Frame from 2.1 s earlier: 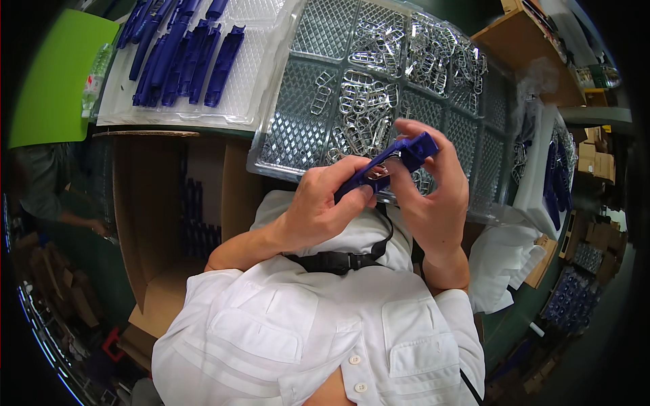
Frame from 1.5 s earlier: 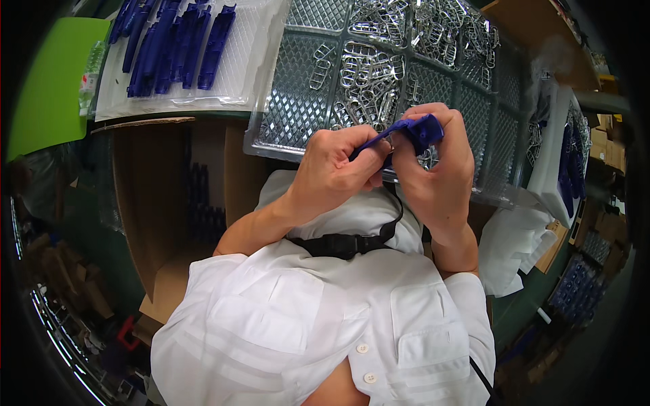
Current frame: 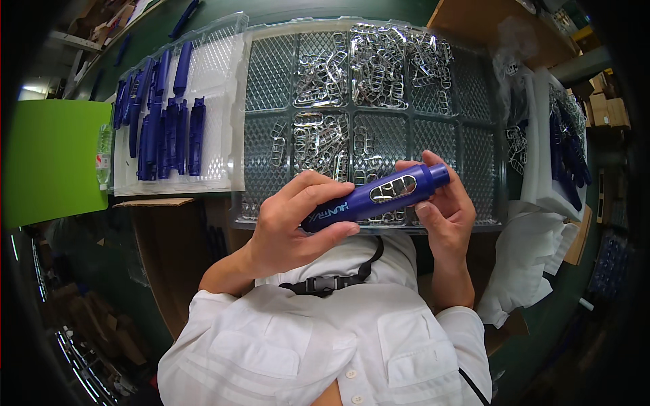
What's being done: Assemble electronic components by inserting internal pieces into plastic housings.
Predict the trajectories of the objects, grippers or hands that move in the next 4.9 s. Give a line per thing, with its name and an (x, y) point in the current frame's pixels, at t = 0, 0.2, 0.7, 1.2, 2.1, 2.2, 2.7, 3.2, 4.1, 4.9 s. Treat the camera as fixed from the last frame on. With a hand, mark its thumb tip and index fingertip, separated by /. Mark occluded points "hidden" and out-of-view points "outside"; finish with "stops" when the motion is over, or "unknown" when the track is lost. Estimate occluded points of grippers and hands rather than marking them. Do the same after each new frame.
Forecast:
blue plastic housing: (374, 198) (381, 197) (394, 204) (397, 212) (400, 198) (389, 192) (313, 178) (292, 187) (326, 175) (343, 205)
chrome oval insert: (393, 189) (397, 192) (396, 214) (402, 216) (441, 166) (445, 161) hidden hidden hidden hidden
chrome oval insert: hidden hidden hidden hidden hidden hidden hidden hidden (373, 202) (360, 201)
left hand: (354, 227)/(352, 186) (360, 229)/(358, 186) (381, 230)/(384, 217) (381, 226)/(375, 224) (372, 204)/(371, 184) (370, 211)/(366, 181) (295, 190)/(328, 173) (273, 182)/(312, 164) (352, 209)/(352, 168) (355, 216)/(370, 187)
right hand: (420, 204)/(424, 150) (426, 203)/(425, 150) (397, 220)/(406, 173) (394, 220)/(403, 180) (409, 189)/(402, 163) (449, 171)/(444, 155) (530, 92)/(529, 82) (433, 90)/(431, 84) (390, 201)/(390, 184) (384, 190)/(382, 181)

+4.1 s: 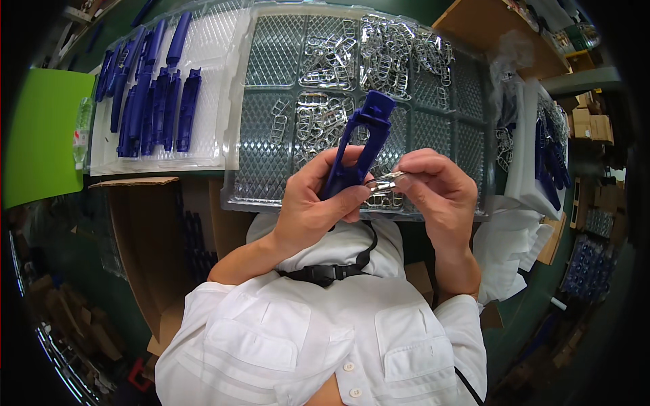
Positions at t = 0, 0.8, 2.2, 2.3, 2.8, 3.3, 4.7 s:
blue plastic housing: (355, 148) (369, 180) (378, 183) (385, 186) (393, 198) (415, 185) outside
chrome oval insert: (384, 183) (372, 180) (382, 184) (382, 184) (405, 198) (413, 190) hidden
left hand: (362, 189)/(362, 148) (361, 198)/(376, 169) (370, 187)/(368, 195) (371, 194)/(370, 192) (348, 216)/(364, 174) (356, 209)/(378, 169) outside
right hand: (400, 182)/(402, 166) (396, 171)/(397, 161) (385, 176)/(400, 159) (391, 176)/(406, 158) (410, 188)/(439, 175) (422, 178)/(440, 158) (444, 135)/(444, 121)

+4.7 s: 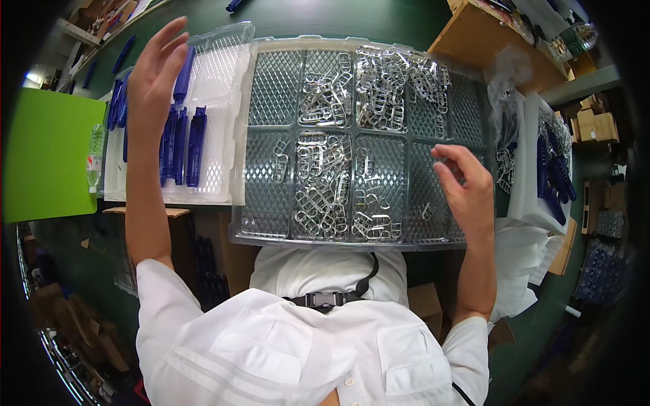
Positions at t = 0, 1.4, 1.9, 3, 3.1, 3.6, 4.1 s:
blue plastic housing: hidden hidden (285, 234) (341, 245) (337, 244) (349, 232) (345, 232)
chrome oval insert: hidden (395, 187) (391, 213) (397, 219) (394, 224) (365, 216) (360, 219)
left hand: (180, 45)/(179, 22) (211, 262)/(208, 258) (278, 242)/(307, 215) (338, 225)/(362, 212) (337, 224)/(363, 211) (350, 233)/(366, 211) (350, 229)/(367, 212)
right hand: (440, 164)/(440, 150) (412, 192)/(403, 185) (398, 225)/(394, 203) (400, 219)/(398, 197) (399, 218)/(394, 195) (377, 218)/(379, 209) (378, 208)/(382, 205)

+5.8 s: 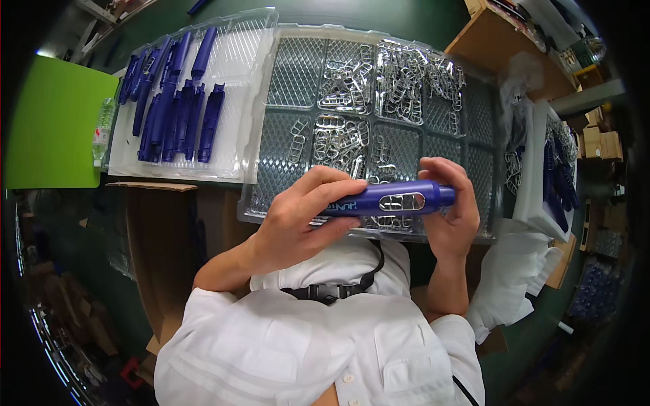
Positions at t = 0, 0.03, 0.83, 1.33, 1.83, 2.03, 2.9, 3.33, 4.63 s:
blue plastic housing: (384, 199) (389, 194) (220, 1) stops
blue plastic housing: hidden hidden hidden hidden hidden (210, 236) (202, 221) (389, 206) (396, 220)
chrome oval insert: hidden hidden hidden hidden hidden (425, 109) (424, 119) (437, 218) (388, 227)
left hand: (354, 221)/(367, 181) (353, 216)/(365, 176) (149, 134)/(139, 106) (199, 256)/(196, 256) (212, 241)/(206, 240) (212, 240)/(204, 240) (185, 231)/(206, 205) (369, 205)/(397, 199) (372, 239)/(390, 225)
right hand: (420, 197)/(434, 172) (423, 195)/(436, 168) (452, 132)/(453, 125) (434, 105)/(438, 99) (439, 106)/(447, 101) (428, 108)/(434, 104) (434, 119)/(431, 110) (449, 216)/(457, 201) (403, 215)/(422, 198)

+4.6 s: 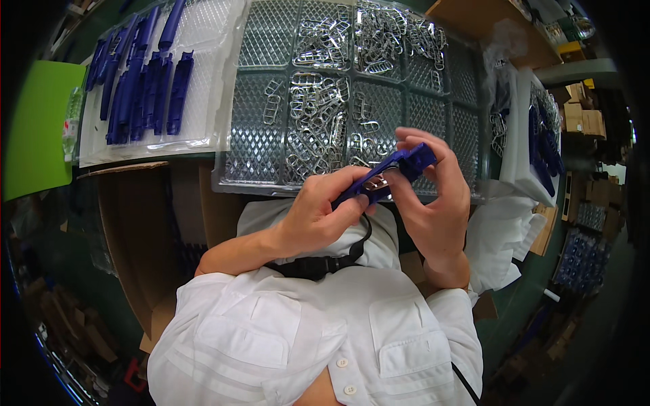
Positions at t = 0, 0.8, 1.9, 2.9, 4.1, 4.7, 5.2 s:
blue plastic housing: (382, 177) (396, 183) outside stops
blue plastic housing: hidden hidden hidden hidden (167, 215) (296, 189) (325, 182)
chrome oval insert: (376, 183) (408, 171) hidden hidden hidden hidden hidden
chrome oval insert: hidden hidden hidden hidden (343, 213) (352, 212) (378, 207)
left hand: (358, 198)/(377, 181) (365, 206)/(378, 176) outside (183, 240)/(182, 239) (180, 219)/(171, 201) (280, 201)/(277, 158) (271, 189)/(262, 159)
right hand: (392, 167)/(412, 147) (409, 178)/(430, 159) (439, 147)/(446, 131) (413, 58)/(411, 49) (358, 210)/(352, 198) (362, 210)/(356, 202) (387, 205)/(384, 196)

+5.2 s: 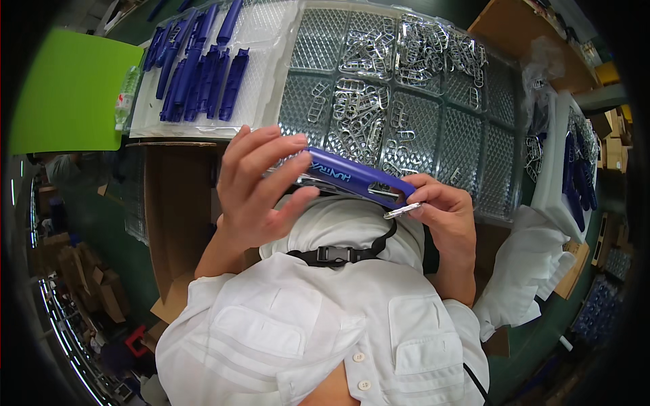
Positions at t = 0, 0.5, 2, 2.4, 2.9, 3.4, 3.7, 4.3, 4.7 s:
blue plastic housing: (355, 180) (380, 172) (412, 182) (414, 183) (419, 184) (400, 169) (373, 13) outside hidden
chrome oval insert: (402, 210) (482, 187) (411, 183) (410, 187) (415, 179) (422, 170) (389, 6) hidden hidden
left hand: (301, 174)/(295, 144) (353, 176)/(365, 151) (390, 203)/(403, 186) (401, 188)/(404, 189) (398, 191)/(403, 180) (372, 185)/(387, 143) (358, 28)/(352, 6) (195, 32)/(192, 12) (200, 216)/(199, 212)
right hand: (411, 210)/(408, 200) (481, 193)/(483, 179) (441, 165)/(458, 146) (420, 177)/(436, 160) (427, 180)/(448, 168) (448, 174)/(466, 151) (467, 171)/(478, 157) (481, 108)/(482, 97) (458, 66)/(459, 58)

